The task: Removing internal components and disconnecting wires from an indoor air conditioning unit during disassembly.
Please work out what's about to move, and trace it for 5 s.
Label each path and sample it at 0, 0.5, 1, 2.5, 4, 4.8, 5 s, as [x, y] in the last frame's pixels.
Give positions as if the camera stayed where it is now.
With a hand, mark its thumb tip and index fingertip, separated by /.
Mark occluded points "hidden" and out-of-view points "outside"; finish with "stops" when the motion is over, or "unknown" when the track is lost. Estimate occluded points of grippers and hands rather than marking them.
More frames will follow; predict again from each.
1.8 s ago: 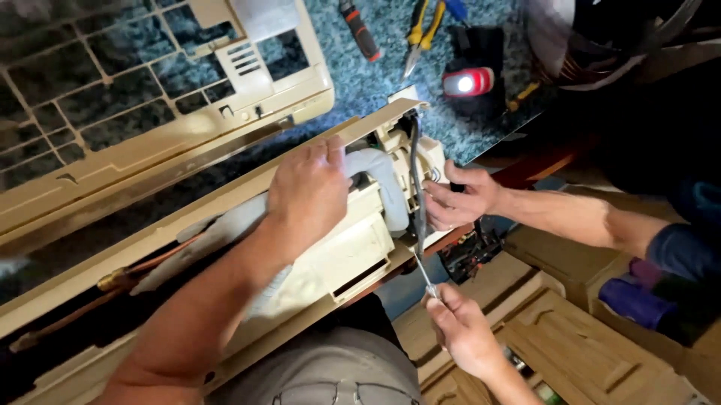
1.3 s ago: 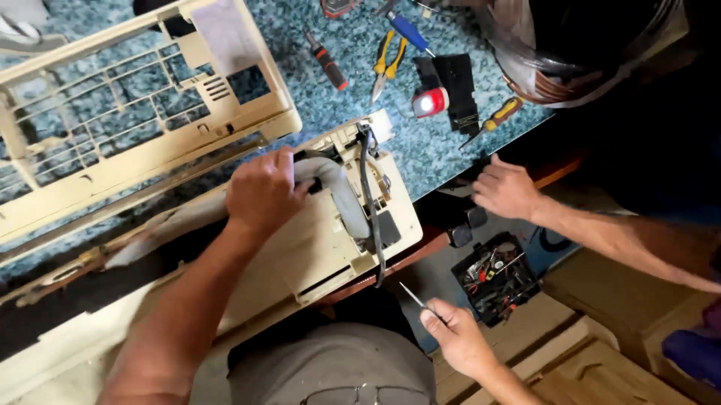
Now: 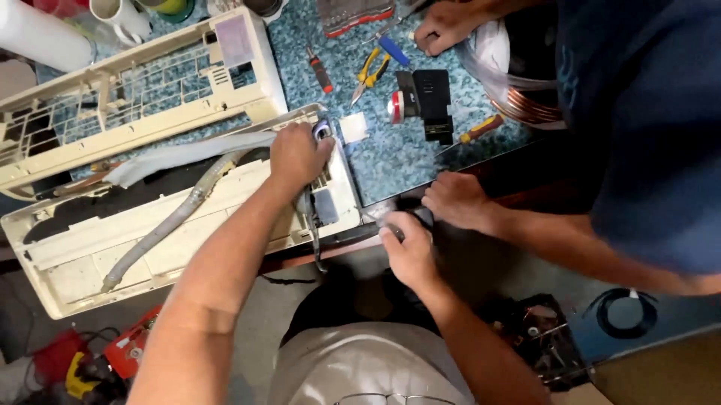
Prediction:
cream air conditioner body: [186, 211] [191, 202] [216, 176] [252, 143] [254, 147] stops
slim clear-handled screwdriver: [389, 228] [396, 200] [373, 130] [364, 143] stops
dark power cable: [312, 219] [312, 219] [301, 188] [317, 150] [314, 145] stops
left hand: [327, 144]/[310, 139] [315, 136]/[315, 137] [313, 136]/[316, 140] [321, 140]/[321, 145] stops
right hand: [383, 227]/[384, 216] [389, 198]/[389, 189] [373, 130]/[367, 128] [369, 133]/[367, 146] [367, 143]/[379, 146] [366, 153]/[374, 140] [369, 148]/[378, 144]

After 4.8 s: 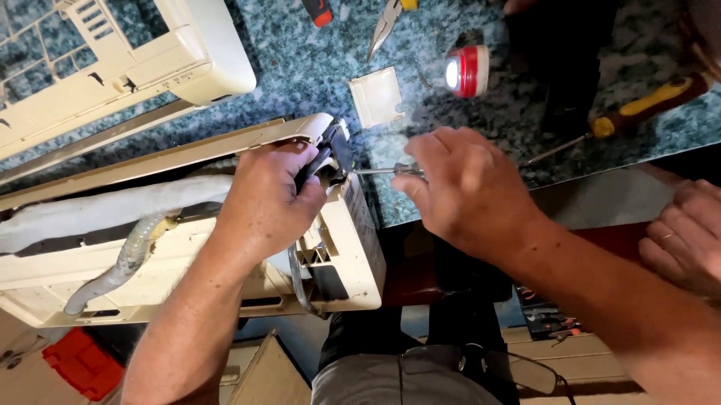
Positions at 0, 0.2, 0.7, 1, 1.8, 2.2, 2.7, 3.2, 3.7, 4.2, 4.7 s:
cream air conditioner body: [186, 228] [186, 229] [181, 231] [180, 233] [176, 238] [194, 252] [190, 252] [188, 251] [190, 253] [186, 244] [197, 252]
slim clear-handled screwdriver: [399, 170] [400, 168] [400, 169] [398, 165] [398, 167] [400, 168] [396, 168] [401, 168] [410, 162] [409, 169] [369, 191]
dark power cable: [306, 175] [306, 176] [305, 177] [304, 179] [292, 233] stops
left hand: [311, 177]/[302, 194] [311, 179]/[300, 195] [310, 179]/[304, 193] [308, 179]/[301, 194] [331, 155]/[319, 169] [314, 156]/[317, 155] [321, 163]/[325, 172] [331, 156]/[340, 162] [329, 163]/[340, 154] [297, 73]/[315, 58] [322, 174]/[339, 158]
right hand: [400, 184]/[416, 157] [405, 174]/[424, 174] [405, 184]/[423, 169] [408, 168]/[427, 178] [409, 172]/[420, 174] [415, 174]/[419, 169] [424, 165]/[424, 176] [441, 155]/[427, 172] [447, 152]/[437, 164] [390, 181]/[406, 178] [377, 196]/[401, 223]

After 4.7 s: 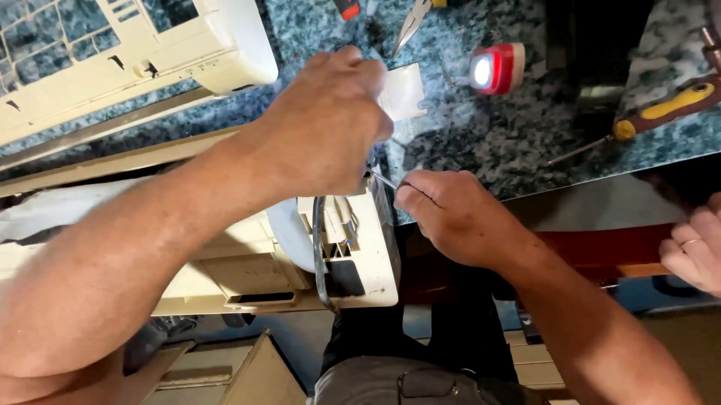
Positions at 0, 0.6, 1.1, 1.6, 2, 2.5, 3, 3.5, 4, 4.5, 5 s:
cream air conditioner body: [214, 242] [212, 231] [218, 230] [180, 232] [180, 232] [180, 232] [180, 232] [180, 232] [180, 232] [180, 232] [160, 229]
slim clear-handled screwdriver: [392, 185] [384, 183] [420, 149] [478, 169] [497, 161] [526, 171] [564, 223] [546, 226] [541, 229] [547, 234] [494, 220]
small black plastic cover: hidden hidden [392, 130] [440, 160] [474, 163] [475, 154] [475, 154] [475, 154] [476, 142] [476, 129] [480, 159]
left hand: [345, 166]/[364, 150] [353, 151]/[342, 148] [367, 137]/[363, 140] [254, 103]/[283, 95] [359, 255]/[389, 226] [455, 204]/[444, 208] [443, 181]/[449, 173] [444, 176]/[447, 173] [501, 135]/[509, 126] [492, 174]/[498, 161] [342, 170]/[317, 138]
right hand: [400, 190]/[425, 218] [390, 190]/[393, 218] [390, 155]/[405, 124] [453, 167]/[458, 172] [484, 164]/[510, 170] [506, 184]/[533, 169] [545, 225]/[558, 220] [533, 227]/[544, 222] [530, 231]/[540, 226] [531, 237]/[550, 226] [481, 224]/[489, 219]

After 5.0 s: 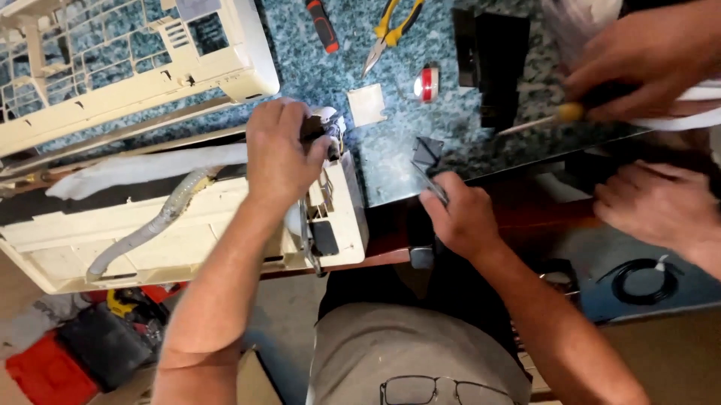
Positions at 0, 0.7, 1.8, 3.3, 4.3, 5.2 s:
cream air conditioner body: [180, 205] [223, 202] [215, 208] [202, 202] stops
slim clear-handled screwdriver: [435, 189] [363, 116] [362, 131] [387, 138] stops
dark power cable: [304, 219] [304, 219] [304, 219] [306, 162] [310, 154] [312, 154]
left hand: [325, 145]/[308, 120] [330, 151]/[349, 112] [329, 145]/[348, 127] [327, 145]/[314, 136] [325, 140]/[319, 144] [326, 139]/[320, 148]
right hand: [425, 191]/[432, 189] [346, 128]/[354, 138] [356, 146]/[357, 135] [383, 139]/[378, 131] stops

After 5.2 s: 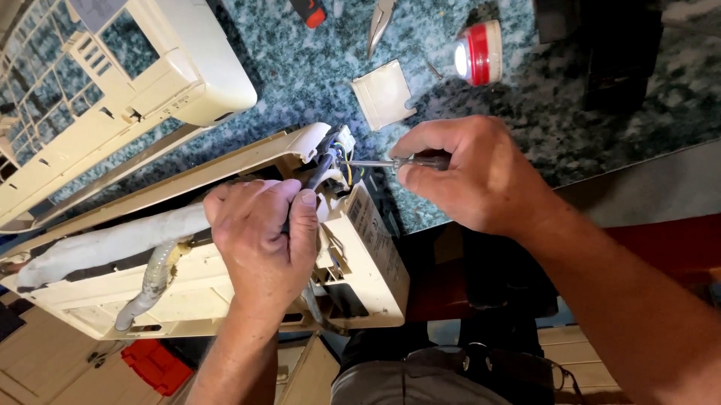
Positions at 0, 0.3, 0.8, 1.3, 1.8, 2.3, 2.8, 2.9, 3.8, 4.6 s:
cream air conditioner body: [208, 247] [200, 251] [169, 255] [159, 262] [152, 276] [150, 278] [153, 282] [155, 282] [168, 266] [164, 268]
slim clear-handled screwdriver: [403, 163] [400, 158] [372, 162] [373, 159] [363, 160] [374, 155] [386, 153] stops
dark power cable: [312, 182] [310, 191] [307, 193] [301, 190] [298, 194] [300, 195] [304, 192] [306, 193] [298, 189] [295, 190]
left hand: [305, 192]/[304, 199] [306, 198]/[305, 206] [300, 200]/[300, 209] [295, 198]/[294, 204] [296, 195]/[292, 208] [296, 194]/[290, 211] [294, 185]/[286, 212] [291, 185]/[288, 212] [309, 191]/[303, 191] [296, 191]/[296, 177]
right hand: [401, 170]/[392, 149] [395, 165]/[389, 150] [380, 161]/[430, 177] [378, 168]/[400, 159] [385, 152]/[403, 164] [389, 151]/[413, 150] [398, 158]/[417, 149] [396, 166]/[408, 146] [399, 156]/[412, 151] [405, 164]/[411, 147]

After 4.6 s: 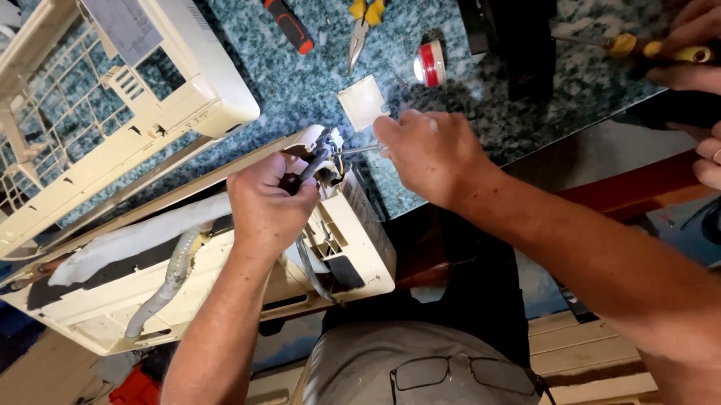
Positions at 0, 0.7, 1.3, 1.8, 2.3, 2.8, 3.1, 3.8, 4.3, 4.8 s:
cream air conditioner body: [201, 247] [198, 249] [183, 252] [166, 259] [174, 255] [182, 252] [184, 252] [192, 250] [183, 252] [164, 252]
slim clear-handled screwdriver: [374, 147] [378, 143] [383, 149] [370, 141] [355, 133] [356, 129] [363, 126] [387, 134] [348, 153] [344, 167]
dark power cable: [302, 180] [300, 182] [304, 184] [314, 180] [316, 179] [309, 182] [307, 179] [305, 181] [306, 186] [317, 192]
left hand: [303, 180]/[303, 169] [304, 182]/[304, 168] [311, 182]/[307, 172] [320, 180]/[314, 173] [319, 179]/[311, 174] [310, 181]/[302, 175] [306, 181]/[306, 175] [303, 186]/[302, 182] [305, 189]/[301, 191] [318, 205]/[308, 191]
right hand: [389, 156]/[392, 141] [385, 145]/[403, 135] [388, 149]/[402, 139] [346, 156]/[355, 159] [337, 154]/[344, 160] [339, 154]/[341, 156] [346, 151]/[341, 145] [378, 141]/[382, 128] [326, 169]/[324, 149] [326, 172]/[317, 152]

